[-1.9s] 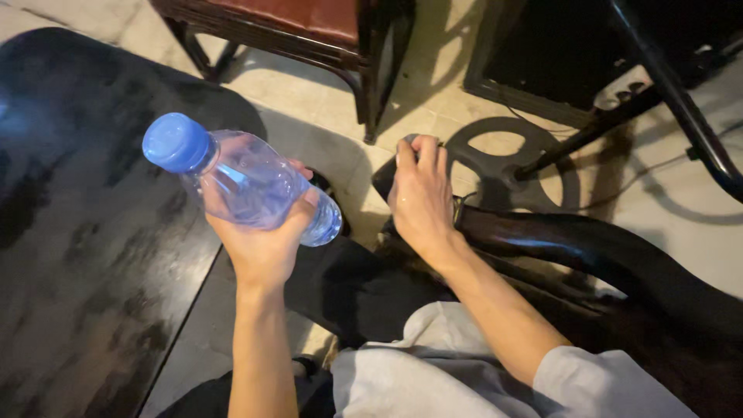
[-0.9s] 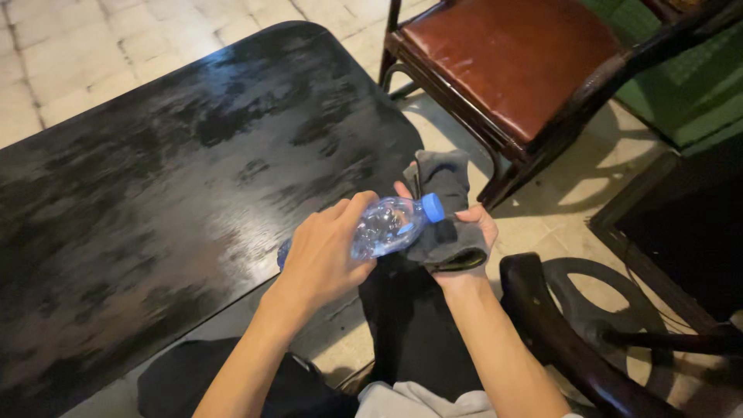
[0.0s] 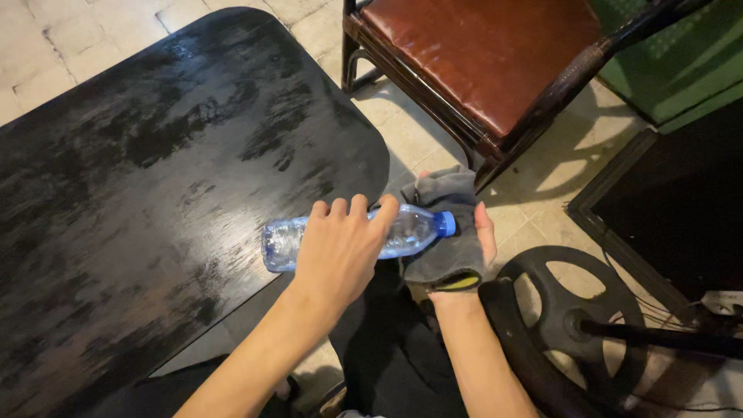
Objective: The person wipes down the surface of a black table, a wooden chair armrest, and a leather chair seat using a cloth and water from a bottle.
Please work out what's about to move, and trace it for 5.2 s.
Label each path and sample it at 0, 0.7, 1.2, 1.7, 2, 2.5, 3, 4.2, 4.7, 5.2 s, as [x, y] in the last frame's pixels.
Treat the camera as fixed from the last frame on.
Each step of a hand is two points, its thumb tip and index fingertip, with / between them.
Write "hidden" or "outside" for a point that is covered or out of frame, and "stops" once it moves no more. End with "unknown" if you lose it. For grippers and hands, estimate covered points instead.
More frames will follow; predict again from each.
clear plastic water bottle with blue cap: [354, 236] [365, 228] [439, 184] [461, 171] [455, 221] [517, 132] [502, 114] [473, 107] [480, 118] [487, 123]
gray and yellow cleaning cloth: [445, 230] [471, 223] [534, 173] [593, 12] [603, 36] outside [575, 59] [509, 144] [594, 134] [628, 25]
left hand: [359, 239]/[383, 204] [370, 231]/[390, 201] [454, 211]/[440, 154] [484, 185]/[465, 151] [463, 214]/[458, 198] [537, 146]/[527, 113] [523, 128]/[507, 93] [494, 123]/[478, 90] [500, 130]/[485, 100] [506, 138]/[493, 108]
right hand: [484, 204]/[448, 170] [512, 199]/[475, 165] [567, 162]/[545, 124] [609, 28]/[618, 8] [622, 19]/[608, 23] outside [601, 72]/[579, 56] [491, 159]/[490, 142] [637, 148]/[618, 148] [626, 27]/[641, 14]

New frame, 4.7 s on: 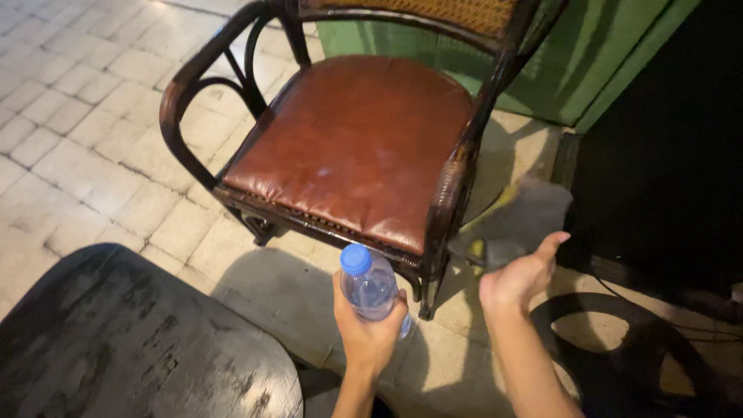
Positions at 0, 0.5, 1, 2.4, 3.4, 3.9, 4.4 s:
clear plastic water bottle with blue cap: [373, 290] [386, 289] [388, 290] [378, 275] [319, 289] [251, 323] [245, 359]
gray and yellow cleaning cloth: [514, 224] [483, 106] [496, 175] [436, 302] [441, 255] [326, 221] [277, 208]
left hand: [403, 293]/[368, 268] [415, 295]/[384, 268] [418, 297]/[389, 270] [404, 281]/[370, 254] [352, 286]/[311, 271] [285, 313]/[238, 298] [285, 348]/[237, 328]
right hand: [568, 235]/[549, 225] [482, 111]/[490, 90] [524, 168]/[520, 165] [449, 292]/[443, 283] [432, 285]/[446, 262] [316, 247]/[291, 227] [268, 225]/[248, 208]

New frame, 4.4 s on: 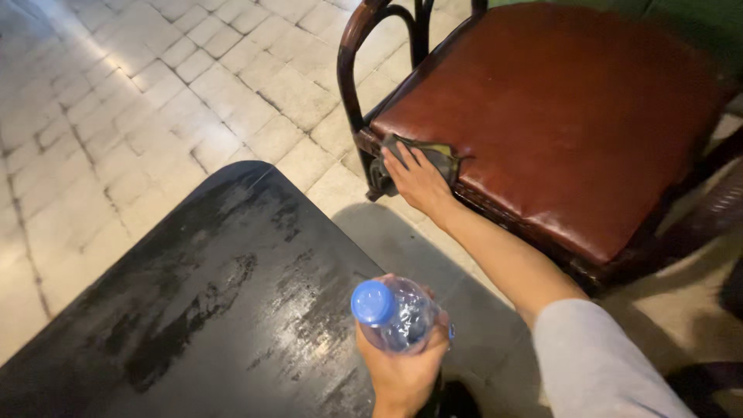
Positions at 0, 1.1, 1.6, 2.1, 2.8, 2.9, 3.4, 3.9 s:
clear plastic water bottle with blue cap: [401, 317] outside outside outside hidden hidden outside outside
gray and yellow cleaning cloth: [418, 165] [381, 352] outside outside hidden hidden outside outside
left hand: [447, 320]/[394, 282] outside outside outside unknown
right hand: [405, 181]/[389, 158] [399, 332]/[373, 284] outside outside unknown

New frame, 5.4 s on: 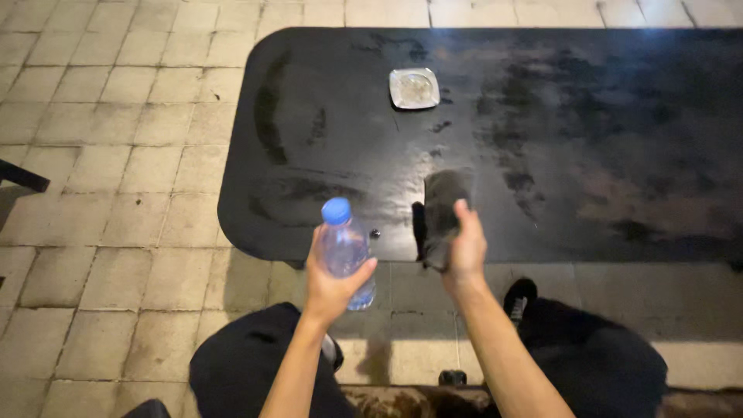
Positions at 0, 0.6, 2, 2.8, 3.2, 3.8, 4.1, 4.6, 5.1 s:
clear plastic water bottle with blue cap: [346, 253] [293, 260] [366, 290] [349, 280] [376, 291] [264, 291] [290, 287] [228, 404] outside
gray and yellow cleaning cloth: [445, 218] [371, 209] [497, 184] [517, 232] [568, 212] [258, 204] [387, 225] [387, 219] outside
left hand: [375, 262]/[347, 225] [326, 261]/[286, 228] [395, 305]/[371, 260] [379, 295]/[354, 248] [405, 301]/[378, 255] [303, 292]/[252, 253] [325, 293]/[286, 252] outside/[198, 379] outside
right hand: [463, 204]/[446, 196] [359, 224]/[360, 184] [468, 186]/[481, 157] [510, 252]/[511, 215] [550, 209]/[564, 180] [252, 239]/[223, 207] [398, 247]/[373, 214] [415, 210]/[389, 199] [230, 379]/[202, 409]

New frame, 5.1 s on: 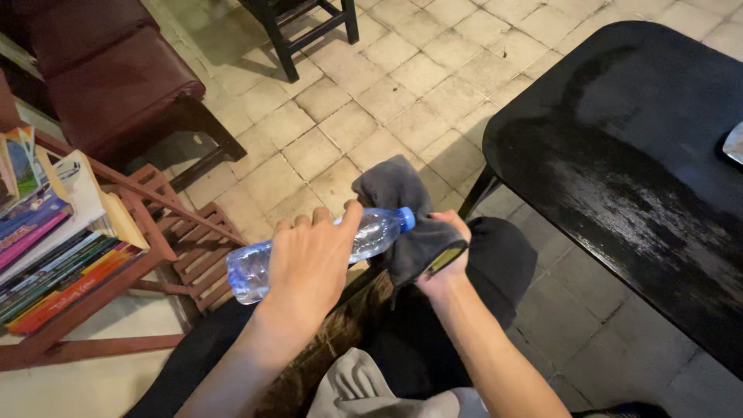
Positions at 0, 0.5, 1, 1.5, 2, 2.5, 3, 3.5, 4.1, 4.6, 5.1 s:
clear plastic water bottle with blue cap: [319, 252] [316, 262] outside [44, 309] [162, 265] [56, 290] outside [77, 293] [61, 302] [24, 309] [43, 303]
gray and yellow cleaning cloth: [409, 221] [397, 220] [229, 314] [233, 303] [379, 194] [224, 304] [231, 297] [380, 180] [211, 359] [287, 262] [352, 206]
left hand: [329, 251]/[346, 205] [330, 287]/[319, 227] [2, 354]/outside [100, 331]/outside [203, 287]/[156, 246] [131, 304]/[35, 258] [85, 318]/outside [154, 300]/[80, 259] [139, 304]/[52, 263] [112, 315]/[14, 274] [131, 309]/[30, 265]
right hand: [441, 215]/[415, 215] [426, 206]/[383, 195] [210, 355]/[191, 312] [235, 328]/[215, 301] [394, 194]/[380, 172] [221, 355]/[201, 320] [248, 331]/[230, 304] [395, 184]/[377, 163] [168, 380]/[150, 361] [303, 287]/[271, 263] [366, 213]/[348, 192]

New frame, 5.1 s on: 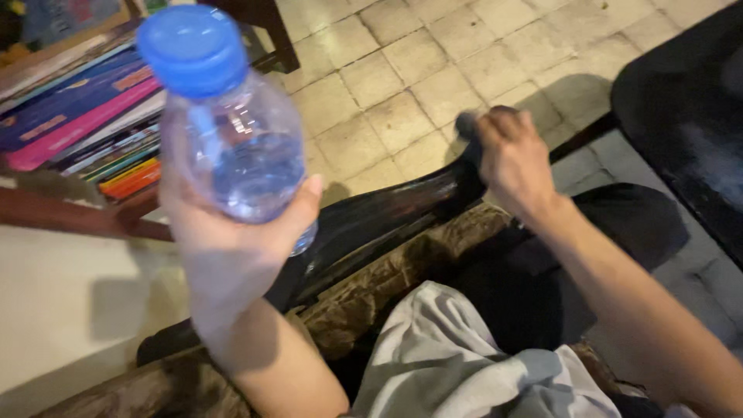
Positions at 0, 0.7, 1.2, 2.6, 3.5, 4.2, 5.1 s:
clear plastic water bottle with blue cap: [238, 151] [193, 163] [218, 148] [347, 143] [490, 160] outside hidden
gray and yellow cleaning cloth: [478, 134] [348, 205] [504, 114] [552, 101] [494, 179] outside hidden
left hand: [315, 183]/[236, 99] [292, 191]/[188, 111] [301, 177]/[175, 90] [401, 174]/[376, 118] [515, 193]/[503, 125] outside unknown
right hand: [492, 144]/[479, 116] [366, 243]/[342, 220] [523, 134]/[502, 106] [555, 120]/[551, 89] [470, 197]/[509, 170] outside unknown

